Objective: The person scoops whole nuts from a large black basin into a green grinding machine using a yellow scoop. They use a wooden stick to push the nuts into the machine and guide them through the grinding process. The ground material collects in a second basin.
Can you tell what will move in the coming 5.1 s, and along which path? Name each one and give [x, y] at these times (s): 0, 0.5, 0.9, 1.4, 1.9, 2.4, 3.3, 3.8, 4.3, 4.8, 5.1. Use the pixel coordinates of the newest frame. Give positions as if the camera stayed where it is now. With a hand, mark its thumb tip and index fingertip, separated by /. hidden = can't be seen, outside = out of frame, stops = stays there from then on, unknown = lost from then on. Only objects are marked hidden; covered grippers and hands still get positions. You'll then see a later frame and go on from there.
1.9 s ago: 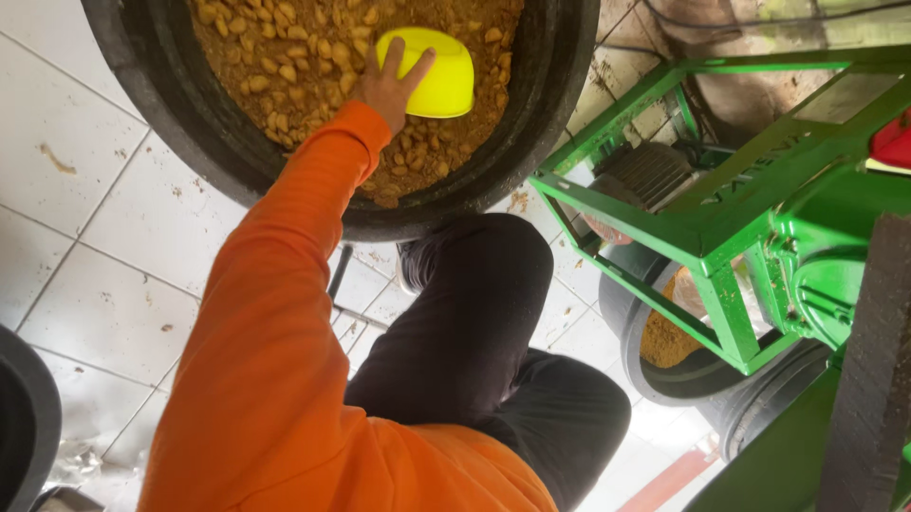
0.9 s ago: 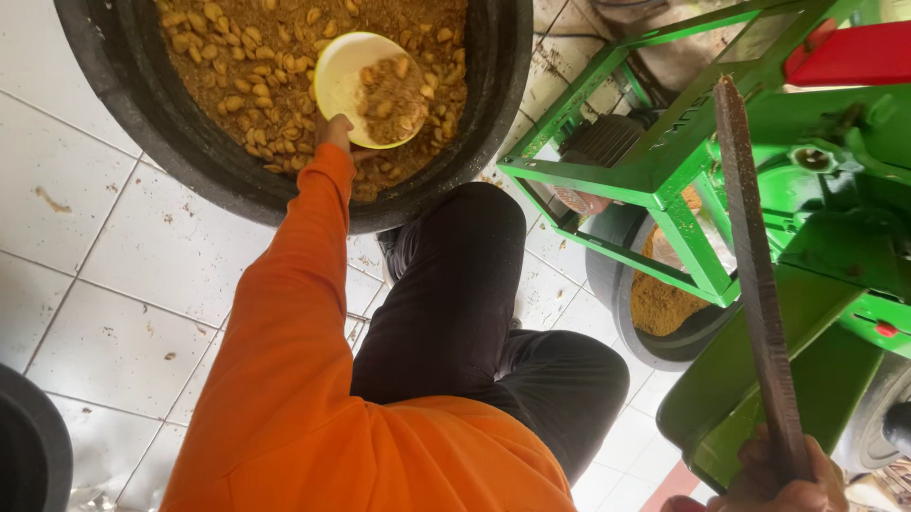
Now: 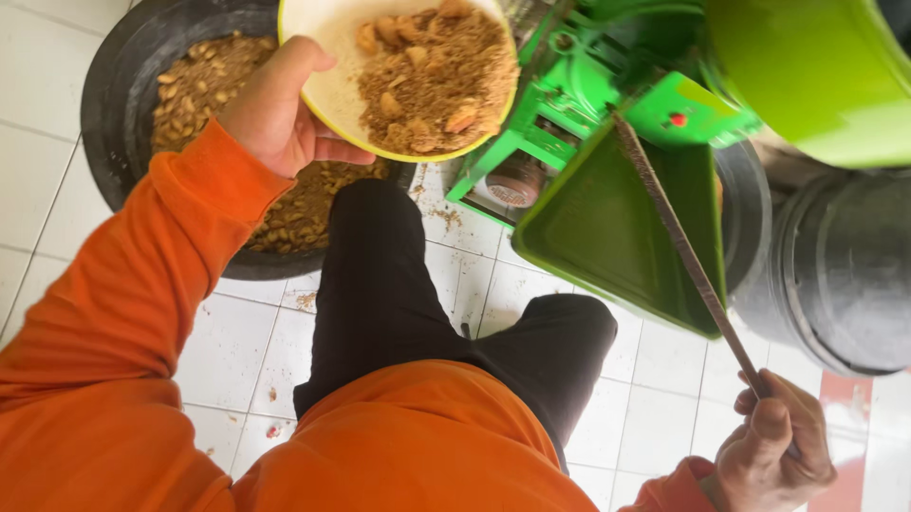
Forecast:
yellow plastic scoop bowl: [397, 64] [607, 115] [674, 105] [685, 152] [700, 164] [419, 26] hidden hidden [289, 185] stops
flat wooden stick: [693, 263] [735, 325] [747, 325] [771, 353] [821, 330] [772, 268] [775, 269] [796, 281] [790, 264] [712, 210] [675, 193]
scoopful of nuts and crumbs: [431, 78] [592, 137] [623, 177] [602, 187] stops
left hand: [321, 57]/[367, 56] [546, 96]/[549, 37] [588, 131]/[646, 50] [573, 157]/[655, 116] [594, 162]/[653, 121] [340, 92]/[294, 34] [590, 131]/[591, 122] [567, 120]/[573, 116] [382, 124]/[373, 119] [234, 304]/[213, 307] [261, 300]/[234, 298]
right hand: [773, 413]/[755, 390] [794, 419]/[793, 413] [785, 397]/[799, 394] [848, 497]/[869, 469] [831, 389]/[863, 369] [803, 345]/[828, 331] [810, 350]/[838, 333] [818, 355]/[853, 336] [818, 339]/[849, 322] [718, 276]/[737, 265] [666, 248]/[683, 235]

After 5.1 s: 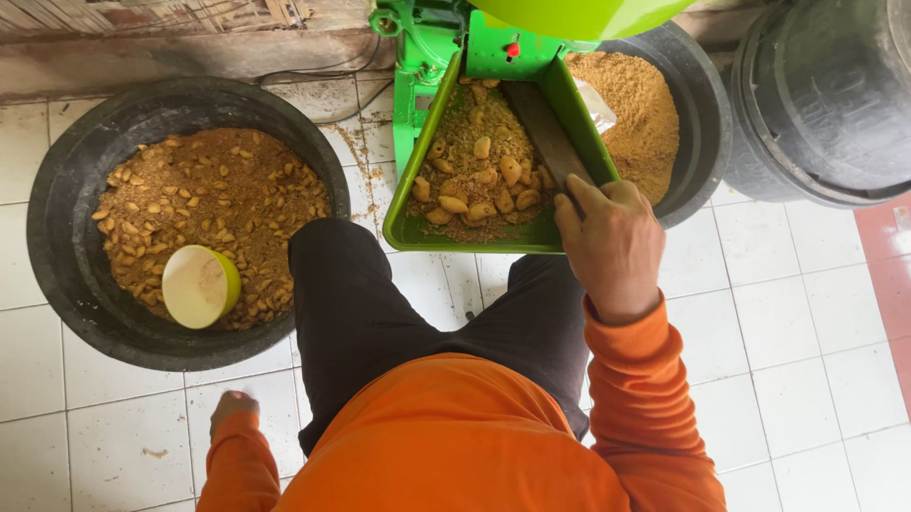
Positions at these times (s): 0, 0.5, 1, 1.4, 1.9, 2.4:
flat wooden stick: [549, 142] [542, 138] [628, 194] [642, 211] [610, 185] [628, 190]
scoopful of nuts and crumbs: [477, 168] [477, 168] [477, 168] [505, 149] [504, 157] [509, 162]
left hand: [259, 379]/[237, 387] [252, 352]/[239, 349] [320, 190]/[313, 157] [512, 193]/[508, 154] [505, 204]/[491, 181] [466, 156]/[476, 127]
right hand: [563, 198]/[576, 178] [557, 197]/[571, 177] [689, 277]/[702, 252] [666, 254]/[686, 231] [636, 243]/[655, 222] [704, 287]/[700, 275]

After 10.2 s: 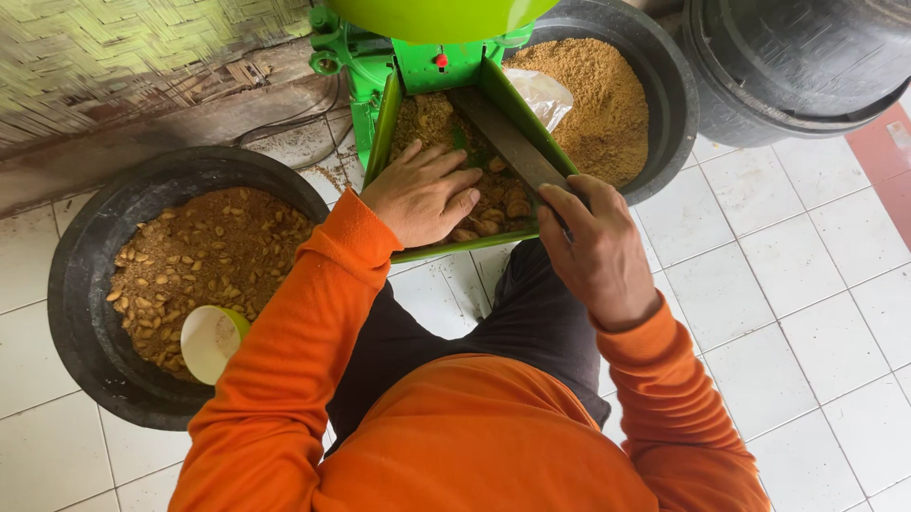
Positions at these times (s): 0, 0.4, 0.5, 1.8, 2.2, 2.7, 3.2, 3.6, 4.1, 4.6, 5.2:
flat wooden stick: [512, 146] [498, 138] [501, 138] [519, 140] [544, 160] [638, 258] [625, 205] [544, 148] [576, 177] [650, 253] [633, 224]
scoopful of nuts and crumbs: [473, 188] [474, 187] [474, 187] [476, 194] [480, 191] [465, 198] [470, 187] [466, 184] [461, 188] [459, 196] [457, 198]
left hand: [472, 197]/[471, 175] [472, 193]/[469, 171] [473, 192]/[469, 169] [471, 168]/[458, 158] [469, 169]/[455, 160] [461, 164]/[447, 172] [427, 165]/[424, 166] [447, 198]/[437, 175] [427, 156]/[431, 137] [475, 135]/[513, 137] [450, 157]/[481, 148]
right hand: [540, 212]/[547, 183] [524, 199]/[526, 176] [529, 199]/[529, 173] [548, 211]/[553, 184] [577, 237]/[577, 206] [724, 350]/[716, 302] [709, 305]/[712, 259] [618, 229]/[617, 202] [643, 247]/[646, 220] [757, 347]/[753, 305] [715, 304]/[713, 267]

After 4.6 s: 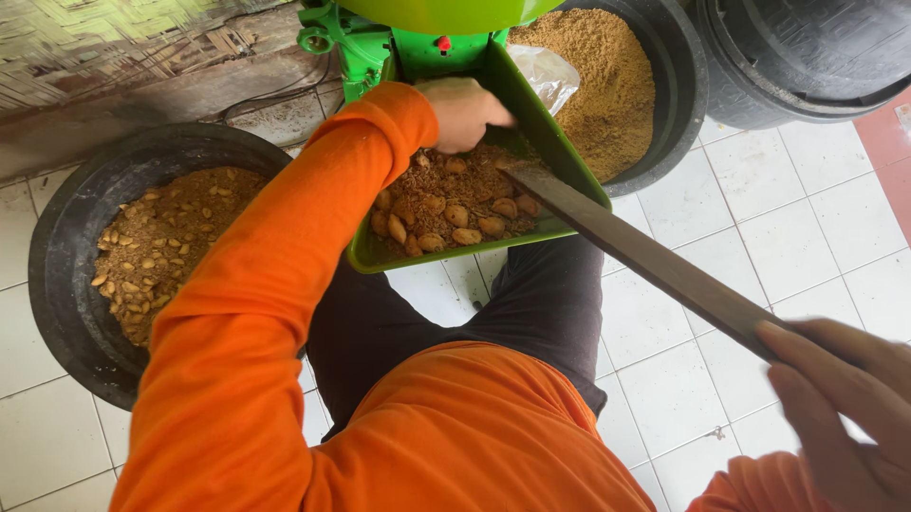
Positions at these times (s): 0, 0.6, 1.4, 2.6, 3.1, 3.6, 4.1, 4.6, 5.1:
flat wooden stick: [655, 266] [640, 237] [515, 129] [502, 135] [569, 171] [526, 144] [553, 143] [564, 173] [515, 130]
left hand: [470, 126]/[510, 129] [443, 151]/[476, 141] [446, 129]/[420, 129] [449, 157]/[417, 172] [450, 142]/[458, 101] [436, 159]/[417, 118] [438, 150]/[415, 128] [442, 148]/[399, 174] [445, 149]/[414, 128]
right hand: [765, 371]/[763, 327] [724, 327]/[724, 289] [539, 190]/[543, 162] [541, 203]/[541, 175] [626, 251]/[629, 220] [564, 214]/[567, 180] [612, 228]/[619, 192] [609, 255]/[615, 224] [539, 195]/[544, 170]

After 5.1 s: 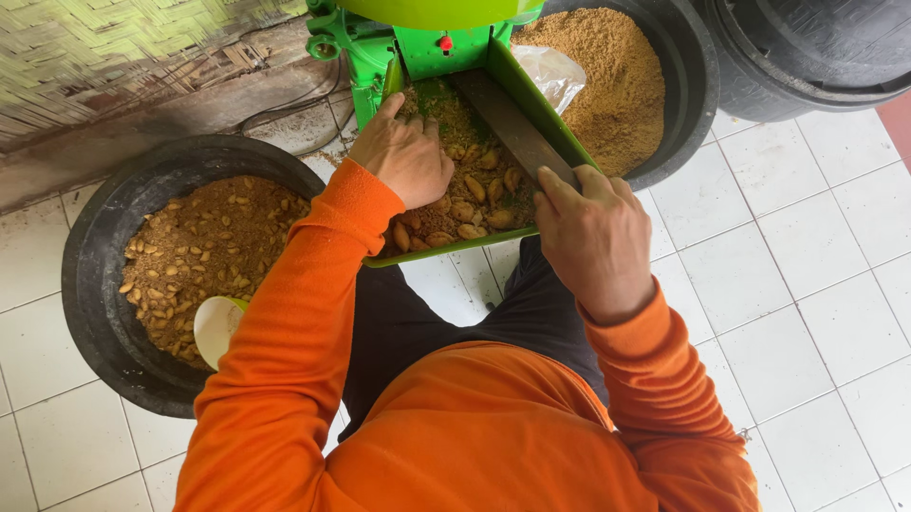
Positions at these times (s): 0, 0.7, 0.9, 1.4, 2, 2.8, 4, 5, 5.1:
flat wooden stick: [515, 131] [511, 132] [534, 131] [663, 252] [556, 159] [518, 130] [626, 197] [534, 144] [526, 135]
left hand: [449, 152]/[419, 132] [446, 156]/[418, 137] [444, 155]/[418, 128] [459, 165]/[475, 147] [452, 164]/[464, 142] [453, 166]/[461, 142] [452, 171]/[454, 144] [448, 171]/[449, 151] [446, 170]/[447, 152]
right hand: [542, 195]/[546, 169] [537, 189]/[541, 160] [585, 197]/[587, 164] [766, 344]/[762, 297] [602, 233]/[605, 205] [546, 197]/[551, 172] [727, 297]/[729, 257] [570, 213]/[578, 185] [556, 201]/[563, 173]

